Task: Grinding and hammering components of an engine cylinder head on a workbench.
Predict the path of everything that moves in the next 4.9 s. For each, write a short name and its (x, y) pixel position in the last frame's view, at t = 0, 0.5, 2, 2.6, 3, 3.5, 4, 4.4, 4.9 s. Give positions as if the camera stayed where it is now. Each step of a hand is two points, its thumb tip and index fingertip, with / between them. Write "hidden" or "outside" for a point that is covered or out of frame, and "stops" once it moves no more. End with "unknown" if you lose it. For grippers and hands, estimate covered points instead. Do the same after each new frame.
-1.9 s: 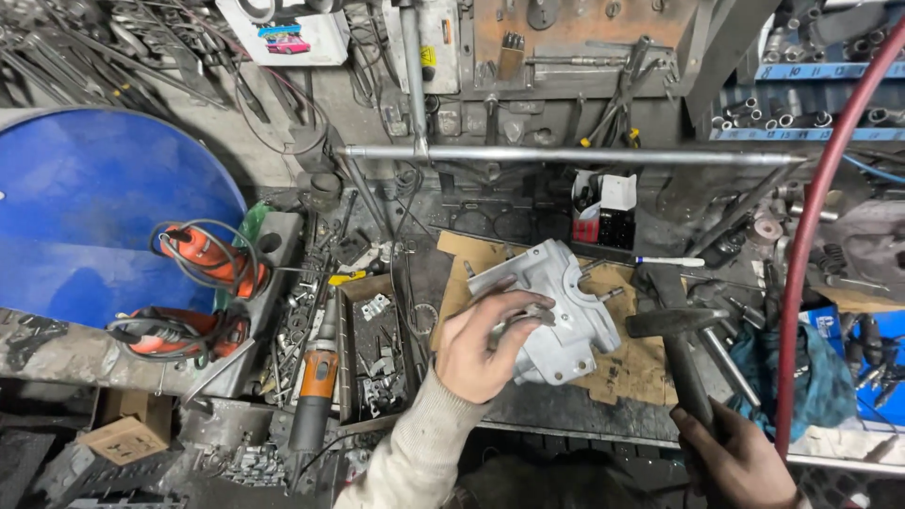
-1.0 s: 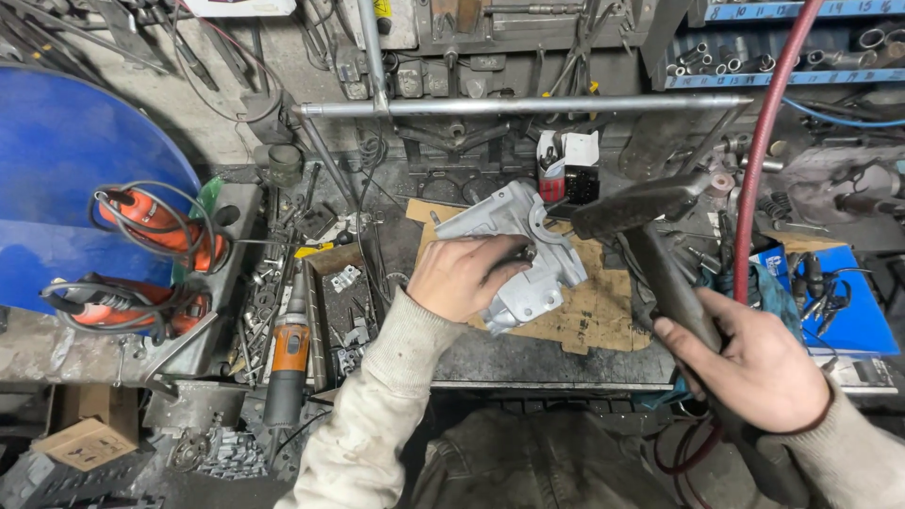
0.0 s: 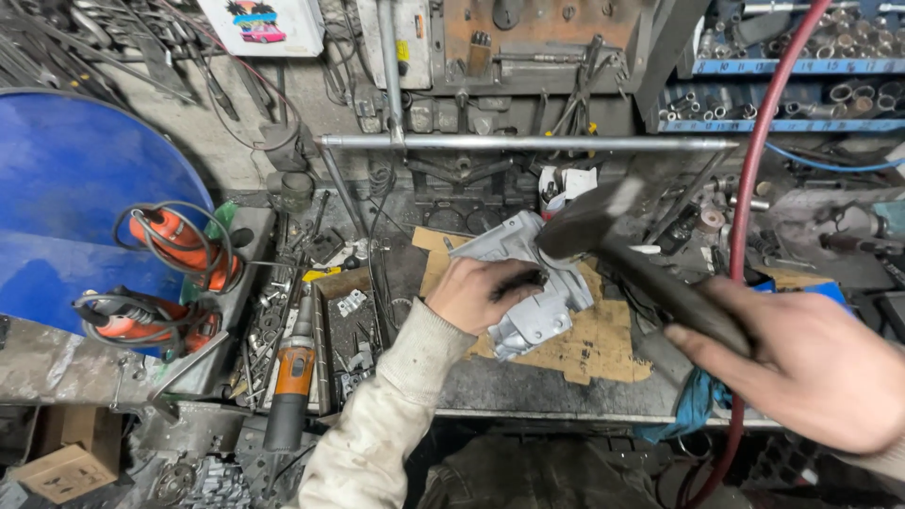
aluminium engine cylinder head: (534, 290) (529, 280) (472, 368) (472, 368) (486, 368) (472, 370) (444, 421) (435, 425) (509, 392)
dark-handled steel hammer: (639, 269) (674, 255) (609, 341) (609, 333) (617, 295) (610, 310) (628, 302) (664, 329) (664, 329)
small steel punch: (529, 279) (524, 277) (445, 46) (449, 40) hidden hidden hidden hidden hidden
left hand: (533, 293)/(532, 270) (535, 291)/(528, 260) (457, 70)/(450, 62) (461, 53)/(460, 31) (511, 236)/(482, 212) (461, 306)/(457, 275) (395, 386)/(415, 404) (345, 412)/(380, 418) (385, 297)/(411, 319)
right hand: (675, 344)/(697, 313) (698, 351)/(721, 340) (614, 378)/(627, 362) (614, 367)/(626, 352) (578, 302)/(579, 300) (553, 308)/(555, 286) (642, 333)/(629, 302) (513, 300)/(509, 315) (628, 341)/(618, 357)

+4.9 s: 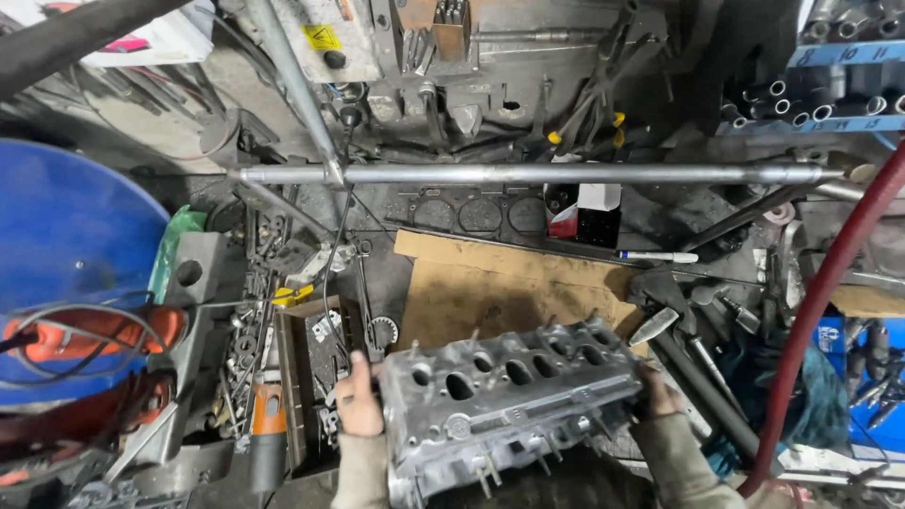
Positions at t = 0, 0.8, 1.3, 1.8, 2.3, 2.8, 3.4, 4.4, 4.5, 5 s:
aluminium engine cylinder head: (512, 400) (533, 398) (533, 383) (522, 358) (522, 358) (535, 356) stops
teal rag: (785, 396) (785, 396) (785, 396) (785, 396) (785, 396) (785, 396) (785, 396) (785, 396) (806, 373) (902, 458)
left hand: (352, 356)/(387, 373) (406, 318)/(417, 334) (414, 327)/(426, 343) (424, 347)/(405, 334) (424, 363)/(405, 349) (443, 411)/(410, 391) (474, 468)/(451, 432) outside/(858, 476) outside/(846, 471) outside
right hand: (646, 366)/(633, 381) (606, 390)/(631, 353) (519, 400)/(523, 336) (517, 351)/(510, 306) (517, 366)/(512, 325) (686, 408)/(707, 388) (696, 404)/(727, 392) (842, 450)/(839, 416) (858, 444)/(861, 427) outside

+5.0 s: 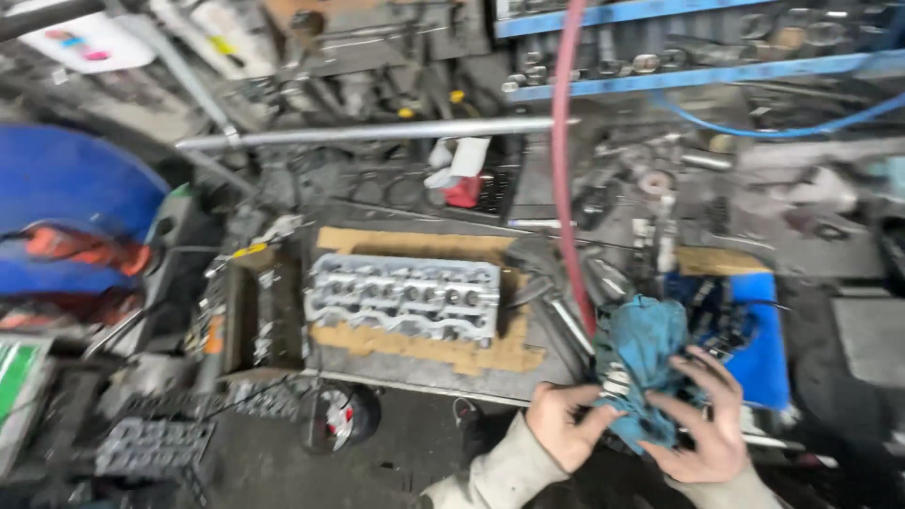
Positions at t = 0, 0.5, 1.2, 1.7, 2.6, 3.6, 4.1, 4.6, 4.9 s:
teal rag: (643, 368) (447, 416) (549, 435) outside (575, 205) stops
left hand: (615, 410)/(608, 400) (448, 444)/(443, 431) (519, 457)/(518, 416) outside/(682, 499) outside outside outside outside outside
right hand: (632, 428)/(646, 393) (449, 438)/(445, 393) (585, 495)/(636, 444) outside outside outside outside outside outside

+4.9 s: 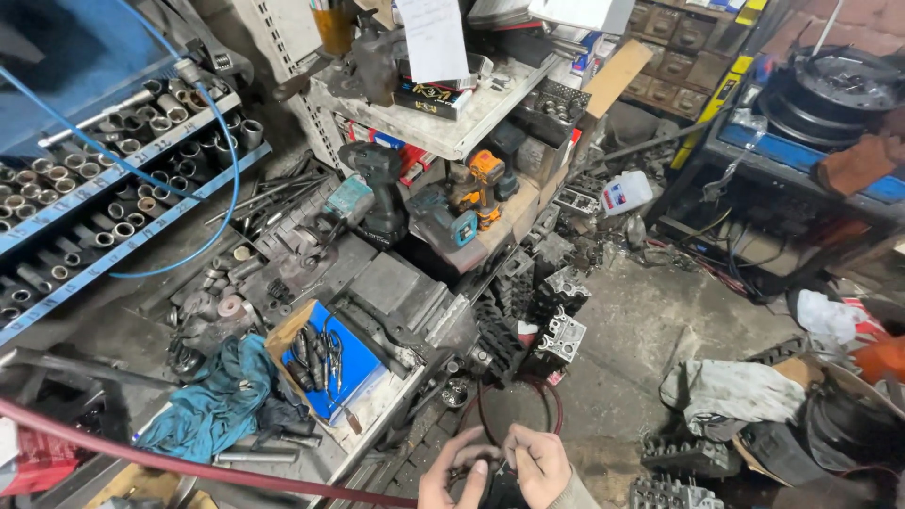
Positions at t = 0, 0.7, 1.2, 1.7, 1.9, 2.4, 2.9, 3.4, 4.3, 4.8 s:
left hand: (482, 461)/(479, 430) (512, 493)/(509, 460) outside outside outside unknown
right hand: (520, 450)/(518, 460) (558, 487)/(549, 499) outside outside outside outside unknown

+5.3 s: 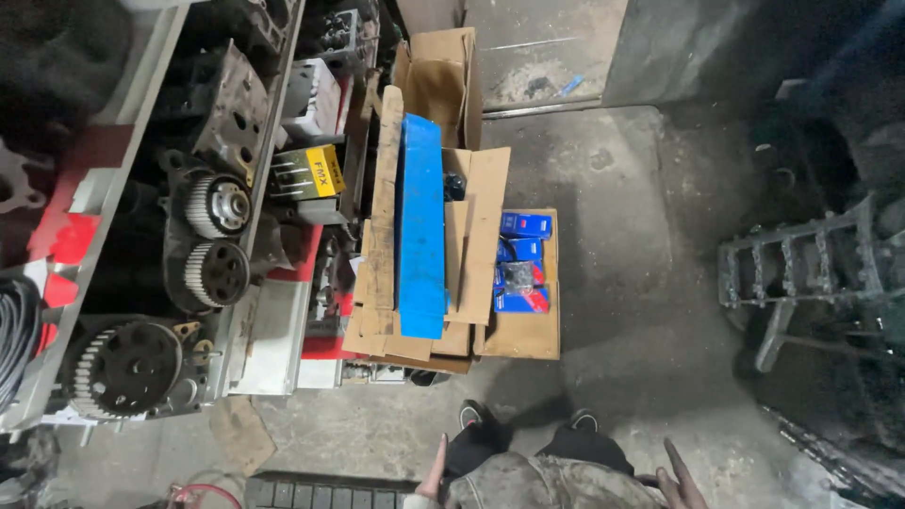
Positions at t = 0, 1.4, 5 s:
left hand: (448, 477)/(429, 428) (567, 340)/(530, 313) unknown
right hand: (663, 476)/(671, 446) (788, 253)/(774, 226) unknown

